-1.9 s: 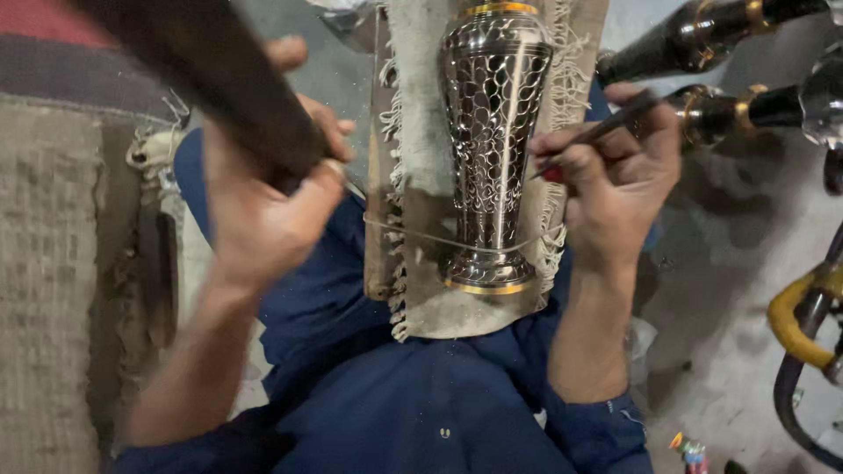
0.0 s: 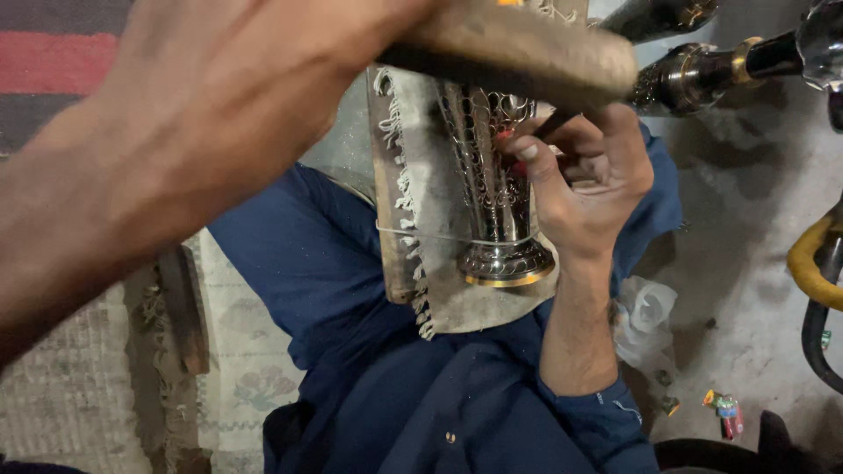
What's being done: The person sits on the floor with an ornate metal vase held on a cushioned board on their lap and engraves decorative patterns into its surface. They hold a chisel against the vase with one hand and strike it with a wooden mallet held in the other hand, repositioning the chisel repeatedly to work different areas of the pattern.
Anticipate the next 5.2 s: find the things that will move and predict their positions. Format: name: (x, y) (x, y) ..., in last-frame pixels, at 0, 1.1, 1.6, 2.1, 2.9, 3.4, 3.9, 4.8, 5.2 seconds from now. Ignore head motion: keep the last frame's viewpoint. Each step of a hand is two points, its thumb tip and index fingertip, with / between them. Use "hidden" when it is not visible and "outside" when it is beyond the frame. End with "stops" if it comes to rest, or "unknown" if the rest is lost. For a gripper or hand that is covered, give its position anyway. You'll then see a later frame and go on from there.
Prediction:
wooden mallet stick: hidden outside outside outside (297, 147) (334, 181) (346, 154) (358, 123) (359, 119)
thin metal chisel: (551, 125) (542, 125) (545, 120) (542, 121) (545, 78) (500, 102) stops
right hand: (528, 135)/(572, 98) (522, 141)/(553, 100) (525, 134)/(557, 92) (535, 128)/(565, 96) (545, 104)/(546, 54) (508, 121)/(493, 77) (502, 123)/(494, 74) (505, 131)/(505, 72) (501, 125)/(495, 82)

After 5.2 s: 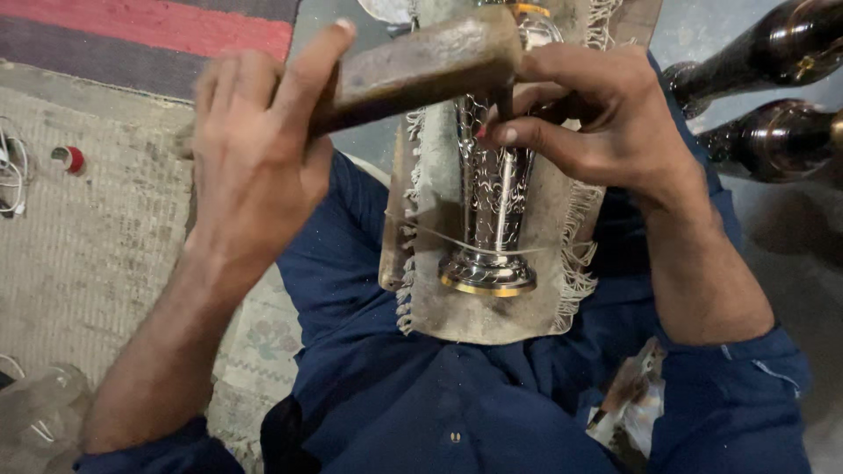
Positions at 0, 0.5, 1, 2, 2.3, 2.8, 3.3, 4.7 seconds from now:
wooden mallet stick: (356, 92) (335, 68) (330, 56) (350, 106) (206, 126) (320, 129) (353, 112) (348, 109)
thin metal chisel: (504, 105) (505, 107) (507, 106) (477, 107) (499, 92) (482, 103) (479, 96) (492, 106)
left hand: (309, 130)/(310, 37) (313, 124)/(321, 29) (317, 113)/(322, 36) (315, 146)/(311, 70) (336, 162)/(285, 102) (346, 183)/(313, 140) (337, 157)/(308, 86) (323, 130)/(313, 54)
right hand: (504, 131)/(498, 84) (505, 129)/(492, 84) (505, 126)/(494, 84) (502, 126)/(481, 70) (509, 115)/(487, 63) (492, 123)/(474, 70) (489, 127)/(476, 67) (504, 120)/(476, 83)

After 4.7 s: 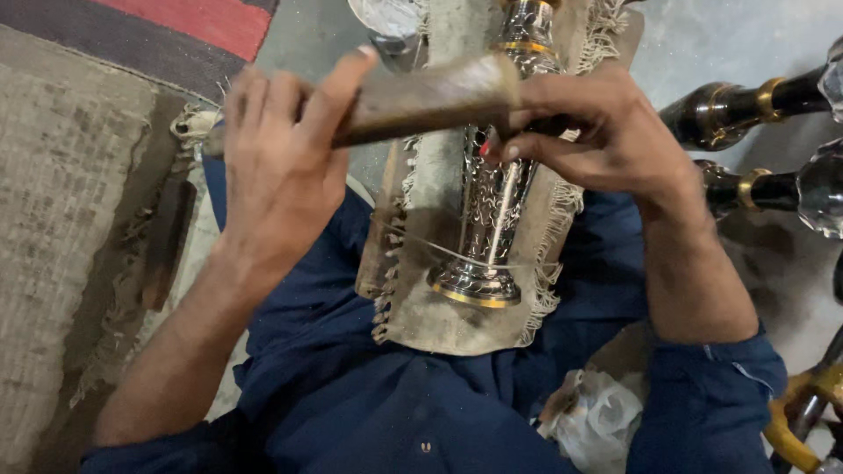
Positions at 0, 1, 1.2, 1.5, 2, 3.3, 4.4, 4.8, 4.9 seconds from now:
wooden mallet stick: (369, 111) (325, 96) (292, 100) (369, 128) (220, 126) (366, 95) (351, 73) (366, 74) (376, 75)
thin metal chisel: (503, 130) (478, 121) (482, 128) (484, 133) (538, 99) (505, 113) stops
left hand: (331, 128)/(354, 51) (344, 158)/(309, 80) (344, 162)/(311, 97) (332, 161)/(330, 85) (341, 168)/(299, 100) (336, 139)/(332, 49) (332, 119)/(345, 32) (334, 117)/(343, 43) (336, 118)/(343, 51)
right hand: (510, 145)/(494, 107) (502, 144)/(474, 95) (500, 144)/(472, 101) (500, 151)/(473, 110) (519, 122)/(527, 90) (508, 140)/(504, 94) (501, 144)/(502, 102) stops

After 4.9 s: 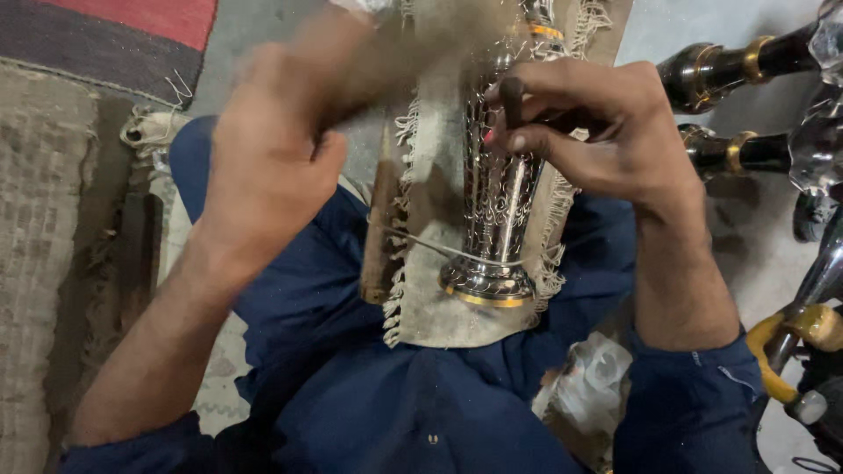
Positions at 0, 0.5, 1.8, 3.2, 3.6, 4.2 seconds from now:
wooden mallet stick: (369, 72) (368, 89) (363, 108) (358, 131) (332, 113) (394, 116)
thin metal chisel: (512, 111) (516, 106) (485, 114) (523, 142) stops
left hand: (325, 122)/(334, 51) (333, 129)/(343, 38) (319, 151)/(309, 76) (341, 197)/(334, 110) (344, 175)/(339, 69) (332, 160)/(375, 79)
right hand: (510, 135)/(503, 91) (514, 130)/(508, 71) (497, 136)/(487, 75) (518, 162)/(522, 121) (511, 166)/(522, 114) (508, 168)/(515, 116)

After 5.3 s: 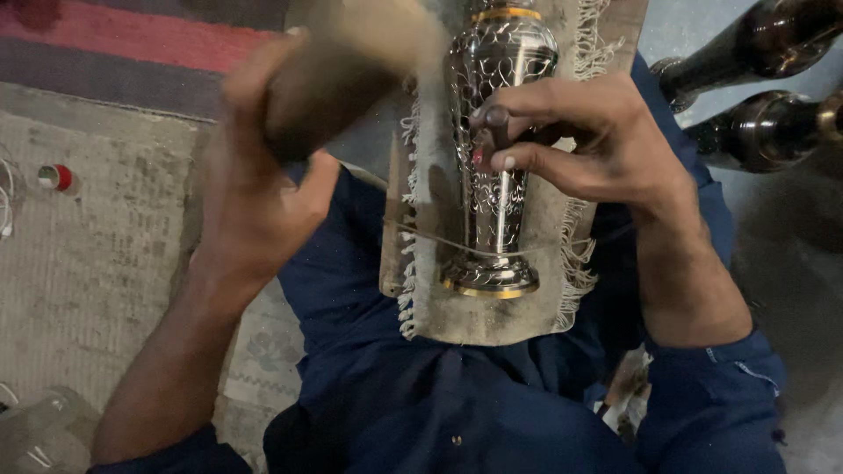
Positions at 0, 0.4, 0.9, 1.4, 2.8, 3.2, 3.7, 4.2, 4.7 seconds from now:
wooden mallet stick: (323, 92) (340, 97) (356, 119) (365, 123) (358, 127) (367, 131) (320, 112) (355, 118) (312, 104)
thin metal chisel: (499, 137) (499, 136) (501, 138) (492, 136) (476, 113) (472, 125) (471, 104) stops
left hand: (320, 141)/(314, 61) (311, 136)/(341, 58) (320, 149)/(330, 59) (313, 144)/(311, 76) (350, 189)/(325, 131) (339, 169)/(308, 104) (323, 168)/(278, 105) (328, 161)/(292, 89) (326, 157)/(296, 84)
right hand: (506, 155)/(492, 102) (510, 163)/(496, 108) (505, 157)/(481, 112) (495, 153)/(490, 101) (486, 131)/(467, 89) (483, 142)/(461, 100) (486, 130)/(474, 81) (491, 127)/(467, 80) (480, 129)/(465, 80)

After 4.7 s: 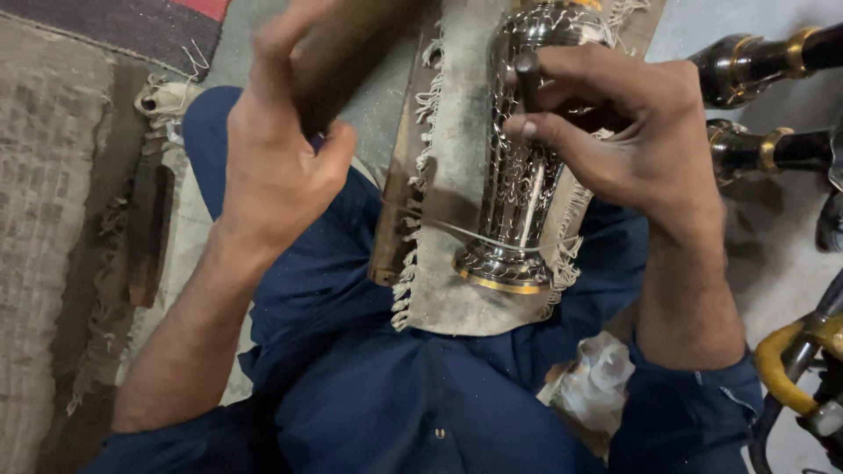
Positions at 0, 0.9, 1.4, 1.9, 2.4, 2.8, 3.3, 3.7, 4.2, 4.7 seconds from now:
wooden mallet stick: (336, 59) (334, 58) (374, 80) (358, 115) (381, 82) (376, 90) (340, 117) (340, 117) (367, 107) (305, 77)
thin metal chisel: (528, 93) (533, 95) (536, 98) (585, 126) (654, 142) (624, 179) (626, 201) (692, 185) (648, 84) (579, 72)
left hand: (343, 125)/(343, 31) (340, 121)/(342, 36) (335, 125)/(345, 35) (338, 158)/(351, 109) (386, 115)/(385, 45) (382, 120)/(391, 45) (540, 322)/(581, 313) (542, 317)/(556, 307) (390, 162)/(392, 99) (375, 128)/(380, 75)
right hand: (530, 119)/(532, 64) (530, 124)/(531, 76) (543, 125)/(543, 78) (554, 163)/(603, 119) (665, 82)/(649, 108) (610, 139)/(640, 128) (620, 184)/(613, 172) (700, 181)/(708, 163) (624, 90)/(658, 70) (564, 78)/(598, 38)

